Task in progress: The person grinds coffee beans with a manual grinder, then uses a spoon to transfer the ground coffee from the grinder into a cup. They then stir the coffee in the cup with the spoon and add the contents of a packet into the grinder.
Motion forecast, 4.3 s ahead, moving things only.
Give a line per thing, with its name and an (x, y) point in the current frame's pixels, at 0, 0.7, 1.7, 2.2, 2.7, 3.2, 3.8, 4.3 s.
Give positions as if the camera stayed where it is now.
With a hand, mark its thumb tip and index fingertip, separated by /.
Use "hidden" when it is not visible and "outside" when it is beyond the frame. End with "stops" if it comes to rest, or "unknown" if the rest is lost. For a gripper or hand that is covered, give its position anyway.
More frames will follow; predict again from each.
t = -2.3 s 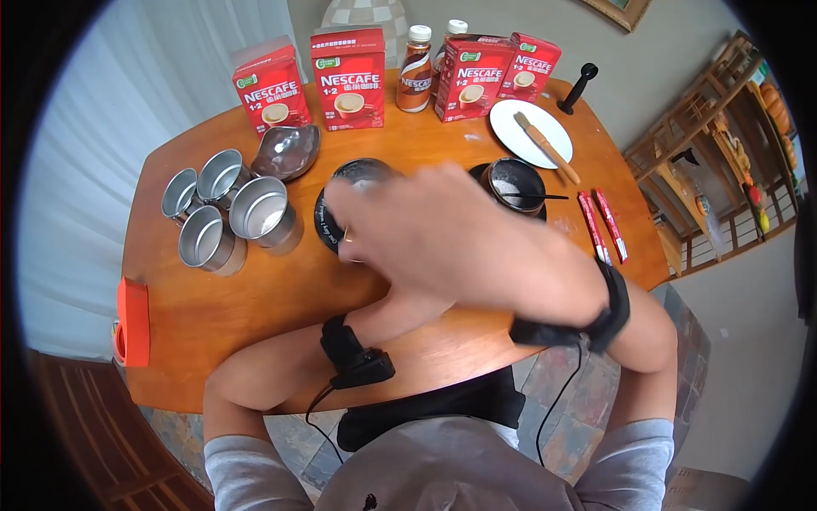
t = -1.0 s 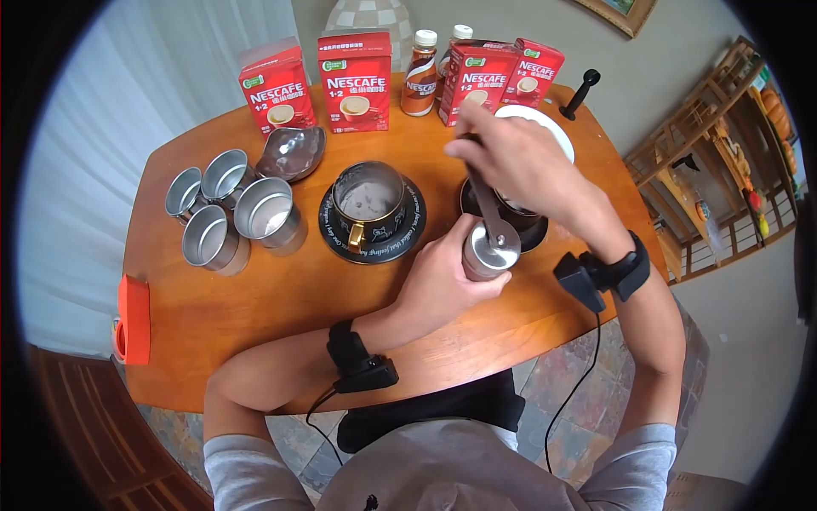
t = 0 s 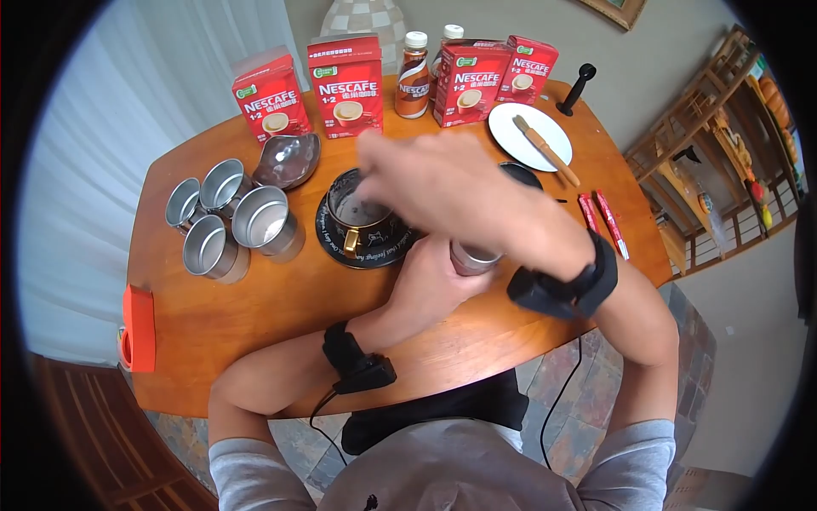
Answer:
metal crank handle: hidden (475, 274) (477, 273) (494, 272) (510, 272) (508, 272) (505, 273) (472, 203)
left hand: (496, 270)/(483, 222) (501, 275)/(482, 240) (498, 270)/(479, 234) (495, 269)/(474, 226) stops
right hand: (372, 197)/(389, 166) (458, 374)/(443, 349) (465, 369)/(471, 341) (383, 168)/(397, 143) (538, 349)/(556, 324) (369, 233)/(380, 201) (532, 351)/(542, 327) (440, 144)/(451, 126)

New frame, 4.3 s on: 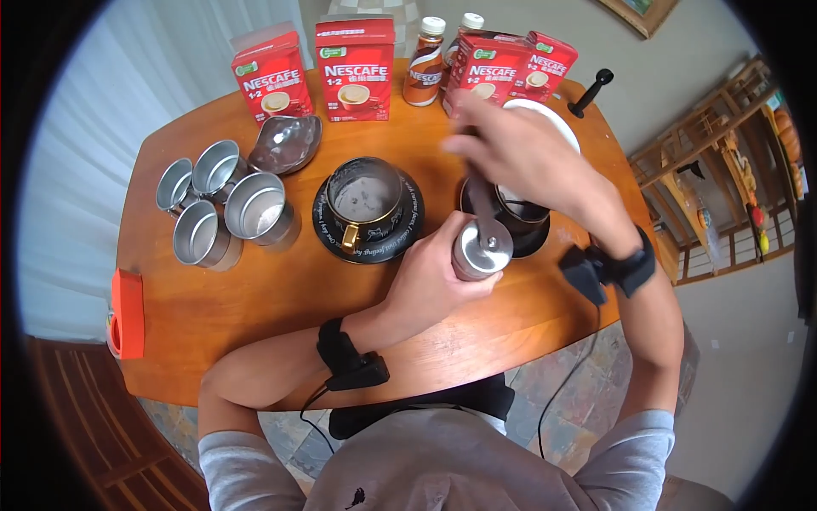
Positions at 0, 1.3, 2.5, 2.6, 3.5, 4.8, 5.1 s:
steel manual coffee grinder with brown grip: (477, 257) (476, 252) (465, 268) (471, 255) (474, 256) (473, 252) (479, 244)
metal crank handle: (481, 208) (506, 286) (469, 210) (467, 205) (471, 213) (515, 280) (520, 267)
right hand: (453, 143)/(466, 124) (524, 367)/(536, 348) (366, 219)/(377, 185) (426, 146)/(439, 124) (422, 148)/(445, 131) (541, 351)/(556, 332) (369, 315)/(380, 274)

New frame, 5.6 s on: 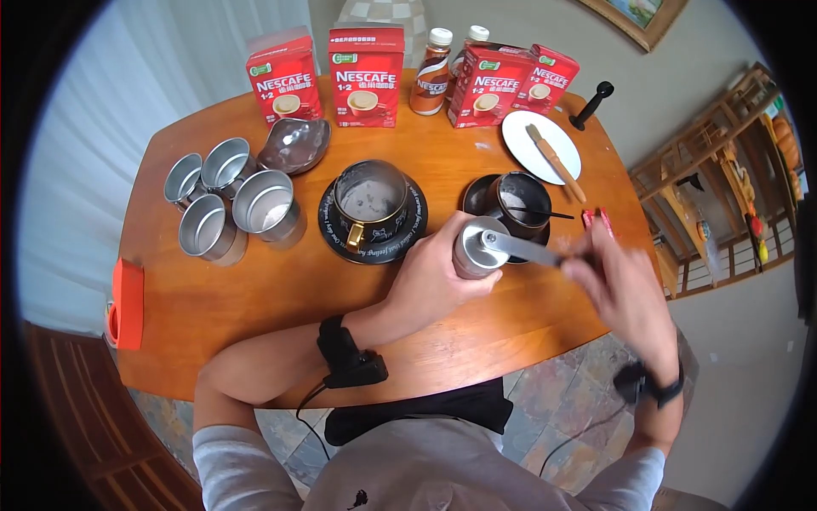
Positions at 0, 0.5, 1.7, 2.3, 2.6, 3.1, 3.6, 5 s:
steel manual coffee grinder with brown grip: (476, 254) (466, 270) (482, 264) (486, 244) (481, 257) (475, 255) stops
metal crank handle: (526, 250) hidden (507, 211) (499, 207) (496, 205) (493, 287) (500, 207) (484, 284)
right hand: (567, 268)/(583, 255) (366, 201)/(381, 169) (511, 163)/(523, 149) (362, 303)/(377, 273) (491, 153)/(504, 134) (475, 383)/(477, 363) (502, 154)/(519, 141) (445, 382)/(455, 356)

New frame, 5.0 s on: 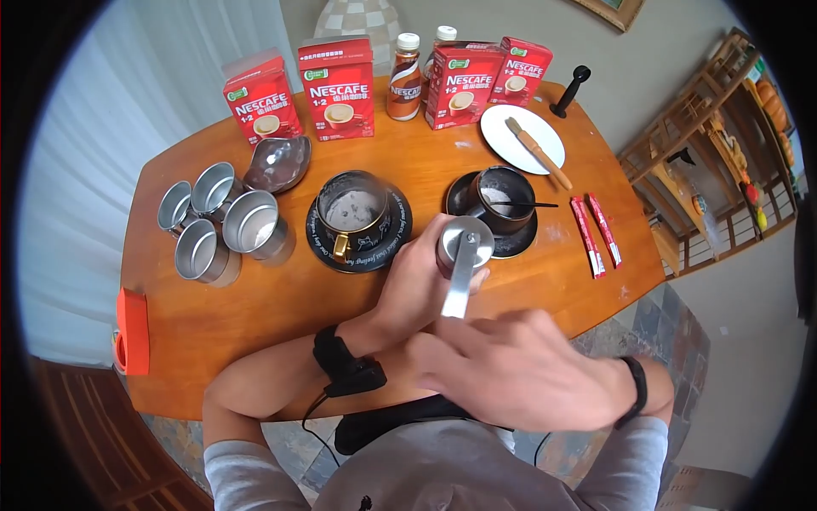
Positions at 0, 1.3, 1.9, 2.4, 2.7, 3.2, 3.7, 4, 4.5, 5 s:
steel manual coffee grinder with brown grip: (458, 252) (463, 252) (464, 257) (458, 258) (455, 255) (450, 254) (454, 256) (441, 257) (437, 253) (454, 254)
metal crank handle: (460, 281) (449, 276) (508, 223) (501, 266) (609, 219) (566, 255) (571, 249) stops
round steel grinder lid: (466, 241) (471, 244) (470, 243) (464, 244) (460, 242) (451, 240) (457, 246) (460, 246) (525, 228) (540, 282)
left hand: (488, 272)/(467, 233) (489, 283)/(470, 244) (489, 277)/(469, 237) (486, 275)/(468, 238) (483, 274)/(464, 241) (480, 274)/(461, 244) (486, 276)/(469, 240) (473, 274)/(462, 240) (466, 279)/(462, 244) (481, 276)/(472, 245)
right hand: (435, 381)/(441, 355) (383, 368)/(404, 342) (536, 200)/(552, 192) (515, 303)/(538, 291) (594, 253)/(615, 249) (559, 279)/(578, 264) (466, 288)/(503, 219) (427, 264)/(465, 225) (492, 252)/(518, 210) (511, 292)/(550, 264)

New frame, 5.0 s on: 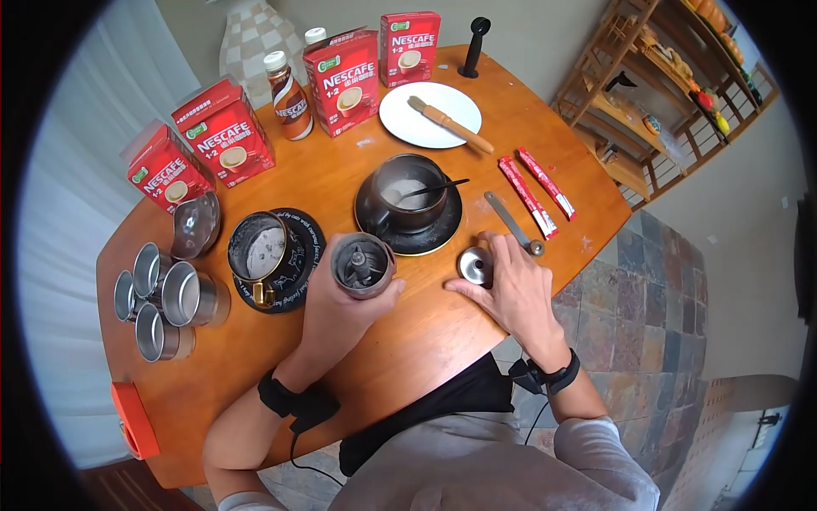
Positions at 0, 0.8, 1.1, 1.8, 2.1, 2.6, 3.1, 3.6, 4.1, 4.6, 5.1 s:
steel manual coffee grinder with brown grip: (363, 270) (371, 267) (374, 277) (361, 262) (353, 263) (327, 189) (331, 177) (327, 178) (335, 176) (352, 179) (368, 180)
round steel grinder lid: (476, 266) (473, 235) (473, 237) (477, 242) stops
small black spoon: (433, 189) (433, 189) (433, 189) (433, 189) (433, 189) (433, 189) (425, 183) (418, 174) (430, 163) (425, 169) (444, 161)
left hand: (400, 284)/(378, 254) (403, 285)/(377, 249) (403, 293)/(381, 250) (398, 282)/(367, 236) (390, 284)/(372, 252) (363, 186)/(349, 178) (376, 172)/(355, 166) (369, 177)/(347, 165) (374, 171)/(350, 162) (391, 194)/(357, 162) (396, 206)/(373, 156)
right hand: (448, 285)/(484, 243) (462, 252)/(491, 226) (460, 253)/(488, 225) (461, 250)/(493, 219) (468, 248)/(498, 220) (463, 209)/(490, 178) (450, 181)/(469, 188) (429, 163)/(430, 162) (461, 143)/(444, 157) (432, 171)/(430, 168) (457, 149)/(450, 155)

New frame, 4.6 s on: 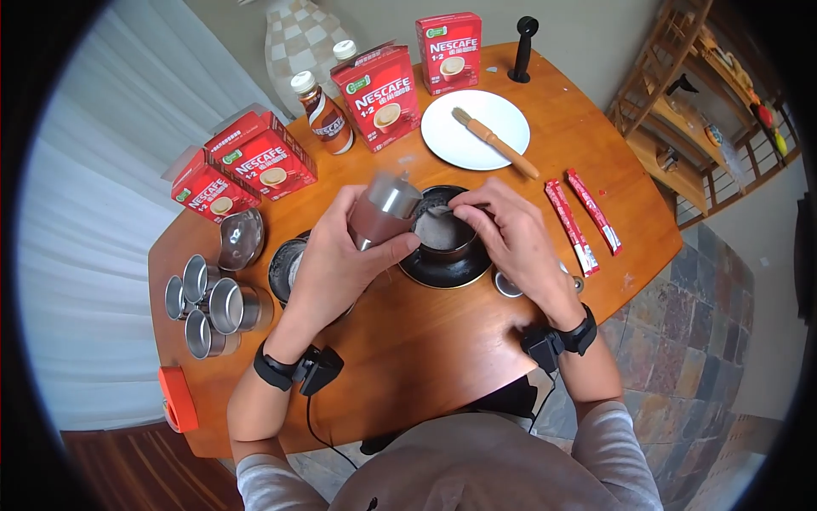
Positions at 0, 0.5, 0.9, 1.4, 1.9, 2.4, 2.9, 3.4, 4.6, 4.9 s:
steel manual coffee grinder with brown grip: (378, 222) (396, 221) (395, 222) (402, 207) (410, 195) (414, 192) (405, 201) (392, 190) (359, 170) (398, 224)
small black spoon: (457, 206) (476, 201) (478, 204) (481, 203) (481, 204) (480, 206) (480, 206) (483, 207) hidden hidden
left hand: (416, 240)/(385, 201) (422, 248)/(402, 193) (405, 251)/(401, 193) (387, 220)/(415, 179) (411, 196)/(424, 185) (416, 191)/(427, 184) (392, 220)/(427, 172) (425, 202)/(417, 171) (394, 215)/(388, 182) (441, 270)/(390, 195)
right hand: (462, 212)/(462, 206) (488, 192)/(483, 194) (491, 188)/(486, 195) (503, 189)/(497, 196) (503, 192)/(497, 198) (498, 191)/(496, 197) (503, 190)/(495, 197) (505, 188)/(491, 202) (465, 141)/(466, 97) (415, 272)/(380, 187)

